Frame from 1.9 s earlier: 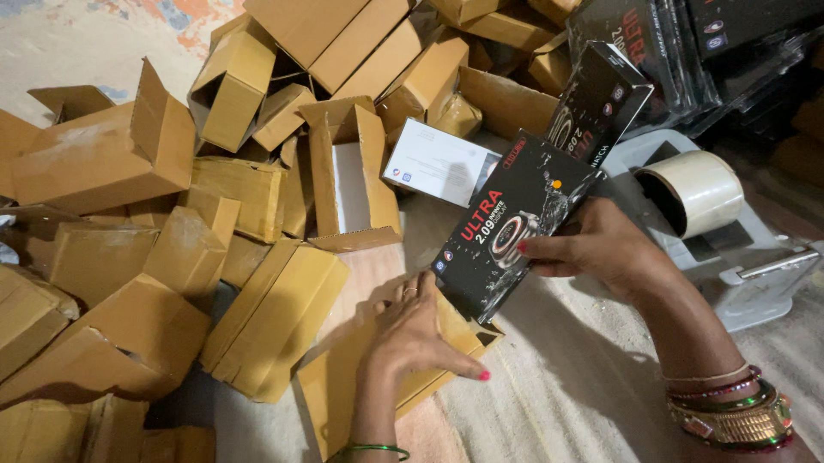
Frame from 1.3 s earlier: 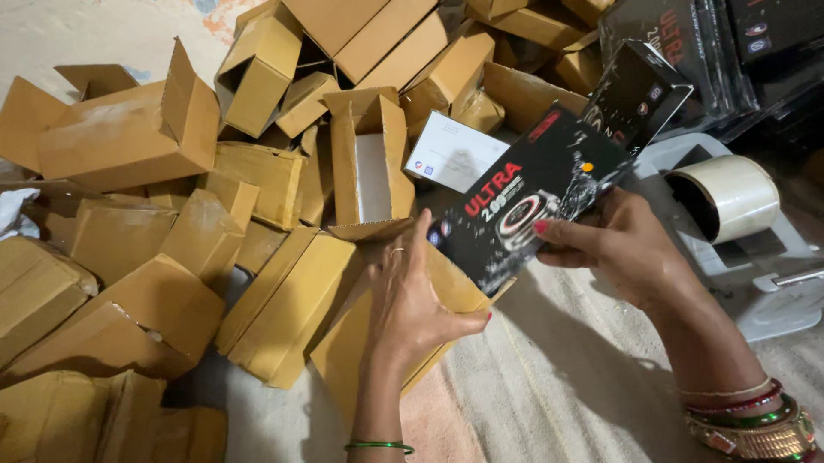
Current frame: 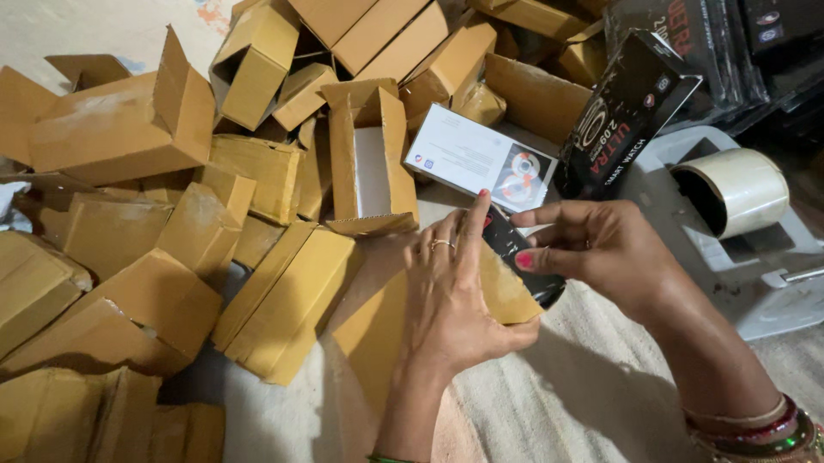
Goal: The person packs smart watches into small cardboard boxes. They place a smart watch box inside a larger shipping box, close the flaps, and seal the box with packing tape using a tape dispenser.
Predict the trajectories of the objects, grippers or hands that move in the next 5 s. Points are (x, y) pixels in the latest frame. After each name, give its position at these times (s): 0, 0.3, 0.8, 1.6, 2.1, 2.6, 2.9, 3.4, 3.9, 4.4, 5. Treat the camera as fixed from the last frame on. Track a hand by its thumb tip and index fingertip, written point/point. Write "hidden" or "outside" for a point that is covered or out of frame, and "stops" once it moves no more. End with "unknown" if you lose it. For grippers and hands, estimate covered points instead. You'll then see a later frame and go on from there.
black Ultra smart watch box: (518, 251) (513, 248) (470, 229) (471, 249) (470, 263) hidden hidden hidden hidden hidden hidden
flat brown cardboard box: (399, 322) (398, 322) (466, 285) (463, 305) (458, 311) (458, 311) (456, 312) (453, 312) (464, 308) (501, 301) (501, 327)
left hand: (526, 315)/(477, 186) (529, 310)/(468, 178) (531, 264)/(418, 185) (450, 229)/(410, 177) (415, 221)/(414, 202) (428, 224)/(419, 200) (427, 224)/(417, 198) (421, 227)/(418, 223) (484, 255)/(472, 228) (504, 258)/(485, 251) (509, 299)/(485, 289)
right hand: (528, 265)/(514, 224) (524, 259)/(511, 238) (576, 204)/(564, 169) (515, 261)/(502, 216) (530, 266)/(483, 233) (510, 262)/(486, 230) (512, 256)/(488, 228) (497, 271)/(477, 241) (499, 265)/(499, 228) (801, 188)/outside outside

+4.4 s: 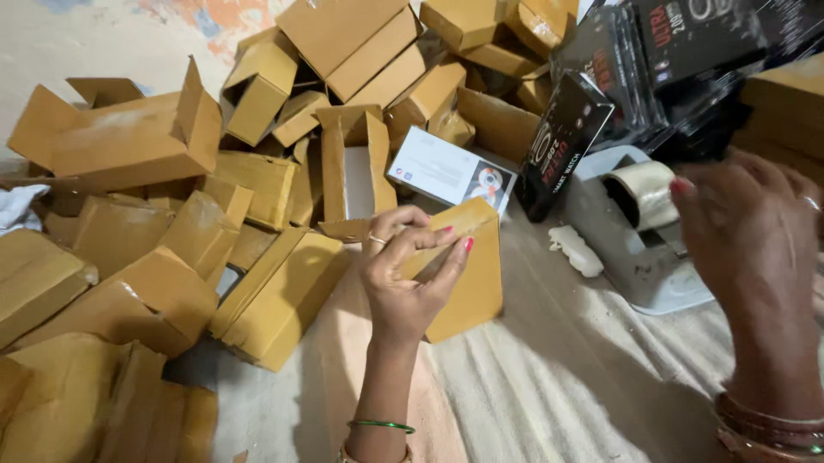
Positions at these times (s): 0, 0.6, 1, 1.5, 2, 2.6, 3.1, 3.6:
flat brown cardboard box: (461, 273) (460, 291) (453, 300) (440, 290) (434, 279) (439, 287) (449, 289) (407, 255)
left hand: (463, 241)/(448, 233) (467, 270)/(448, 261) (458, 276)/(434, 258) (446, 272)/(424, 243) (410, 240)/(403, 218) (411, 249)/(398, 227) (438, 258)/(417, 253) (372, 264)/(382, 244)
right hand: (670, 192)/(685, 186) (768, 241)/(767, 233) (748, 281)/(759, 284) (471, 270)/(473, 245) (453, 242)/(467, 204) (430, 271)/(419, 245) (452, 255)/(444, 235) (413, 298)/(411, 279)

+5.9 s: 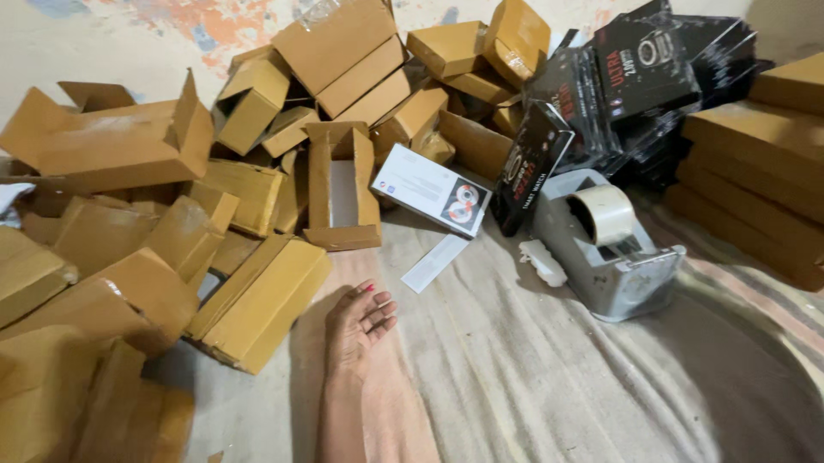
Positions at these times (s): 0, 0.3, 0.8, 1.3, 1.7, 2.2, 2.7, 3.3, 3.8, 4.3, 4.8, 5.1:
black Ultra smart watch box with white back: (431, 190) (431, 190) (416, 189) (435, 191) (416, 292) (425, 272) (411, 289) (522, 170) (610, 130) (603, 129) (604, 131) (612, 127)
flat brown cardboard box: (447, 48) (447, 48) (447, 48) (447, 48) (447, 48) (447, 48) (447, 48) (447, 48) (447, 48) (447, 48) (454, 48) (432, 79)
open brown cardboard carton: (474, 143) (474, 143) (474, 143) (474, 143) (474, 143) (474, 143) (474, 143) (488, 135) (502, 128) (496, 131) (476, 134) (476, 134)
left hand: (366, 291)/(369, 286) (365, 291)/(369, 287) (376, 291)/(378, 287) (360, 276)/(375, 281) (361, 283)/(375, 286) (385, 281)/(373, 270) (372, 286)/(370, 273) (433, 266)/(431, 262) (503, 152)/(484, 130) (476, 149)/(475, 146) (445, 57)/(431, 70) (373, 110)/(377, 119)

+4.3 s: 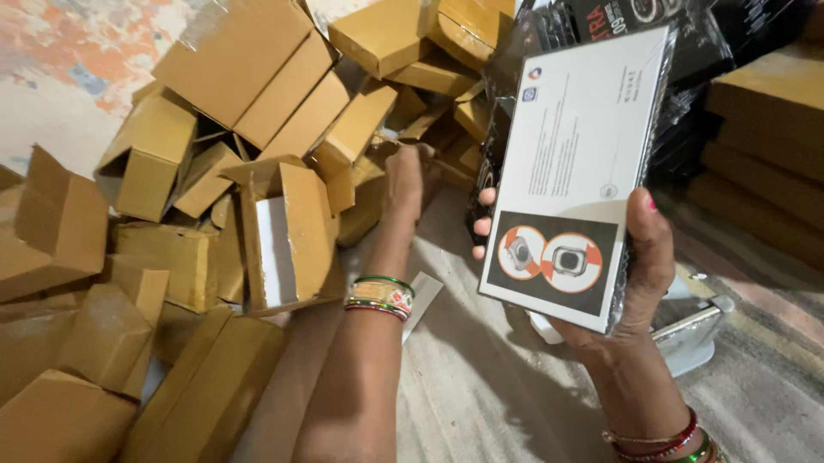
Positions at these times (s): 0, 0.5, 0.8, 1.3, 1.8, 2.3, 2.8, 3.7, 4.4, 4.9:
black Ultra smart watch box with white back: (575, 177) (580, 162) (585, 168) (455, 240) (428, 321) (473, 252) (448, 307) (426, 306) (390, 315) (353, 314)
flat brown cardboard box: (382, 35) (385, 30) (336, 101) (325, 396) (330, 390) (327, 446) (323, 461) (330, 448) (298, 432) (245, 446)
open brown cardboard carton: (440, 154) (416, 161) stops
left hand: (433, 158)/(431, 154) (376, 44)/(363, 62) (267, 158)/(280, 163) (231, 410)/(194, 396) (412, 412)/(375, 347) (422, 449)/(376, 353) (429, 406)/(381, 363) (432, 410)/(378, 348) (383, 422)/(318, 310) (356, 420)/(251, 302)
right hand: (650, 195)/(521, 163) (649, 198)/(537, 165) (668, 194)/(537, 159) (486, 240)/(456, 215) (437, 300)/(451, 291) (495, 229)/(506, 202) (474, 239)/(498, 194) (458, 260)/(478, 216) (464, 271)/(483, 226) (478, 260)/(496, 211)

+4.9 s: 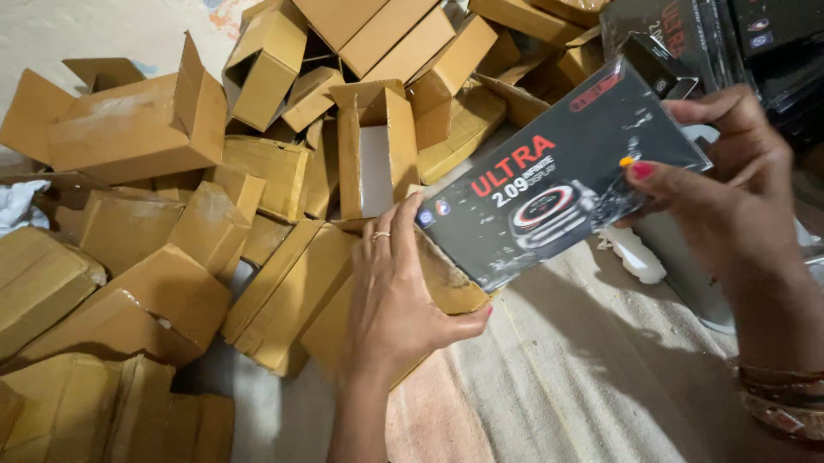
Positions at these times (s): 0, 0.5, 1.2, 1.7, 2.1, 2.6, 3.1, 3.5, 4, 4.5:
black Ultra smart watch box with white back: (556, 177) (570, 171) (540, 196) (507, 196) (460, 226) (448, 233) hidden hidden hidden hidden
flat brown cardboard box: (386, 315) (398, 312) (419, 303) (464, 280) (451, 272) (452, 278) (446, 293) (440, 302) (447, 303) (449, 323)
left hand: (487, 309)/(410, 187) (498, 302)/(425, 194) (512, 314)/(435, 188) (535, 285)/(411, 183) (520, 278)/(414, 188) (502, 281)/(422, 196) (470, 259)/(393, 183) (430, 247)/(435, 221) (461, 254)/(452, 234) (457, 275)/(464, 258)
right hand: (642, 167)/(675, 117) (648, 160)/(693, 111) (599, 192)/(629, 149) (535, 242)/(569, 179) (489, 273)/(493, 239) (486, 280)/(480, 244) (499, 255)/(477, 216) (483, 274)/(462, 233) (491, 277)/(470, 230) (767, 219)/(810, 213)

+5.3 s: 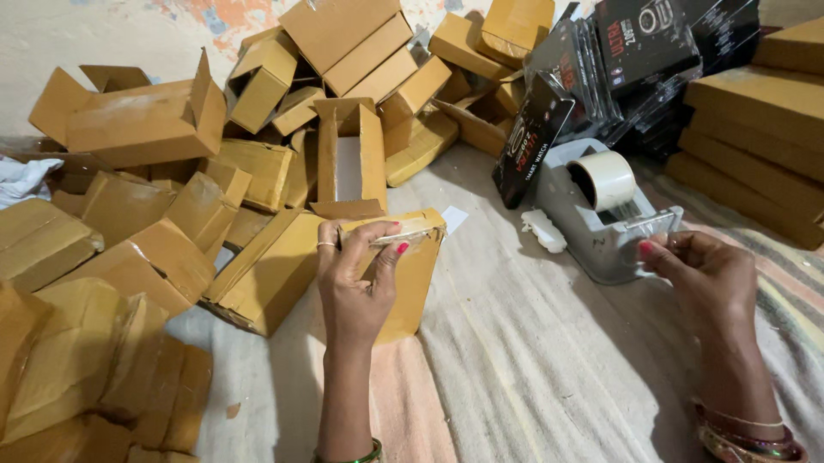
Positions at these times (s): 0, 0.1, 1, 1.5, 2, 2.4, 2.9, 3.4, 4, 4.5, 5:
flat brown cardboard box: (393, 277) (392, 278) (383, 278) (383, 278) (387, 285) (412, 260) (437, 276) (433, 281) (434, 281) (464, 236) (778, 72)
left hand: (397, 244)/(390, 229) (395, 246)/(389, 230) (381, 236)/(371, 226) (355, 233)/(343, 201) (366, 233)/(363, 240) (408, 264)/(376, 231) (407, 261)/(378, 237) (376, 283)/(357, 259) (370, 278)/(351, 267) (367, 260)/(358, 245) (377, 265)/(374, 253)
right hand: (658, 250)/(659, 248) (667, 256)/(670, 254) (390, 236)/(393, 195) (384, 261)/(373, 234) (393, 250)/(382, 228) (450, 208)/(435, 187) (486, 210)/(492, 205) (394, 291)/(393, 249) (457, 250)/(486, 232) (526, 209)/(522, 209) unknown

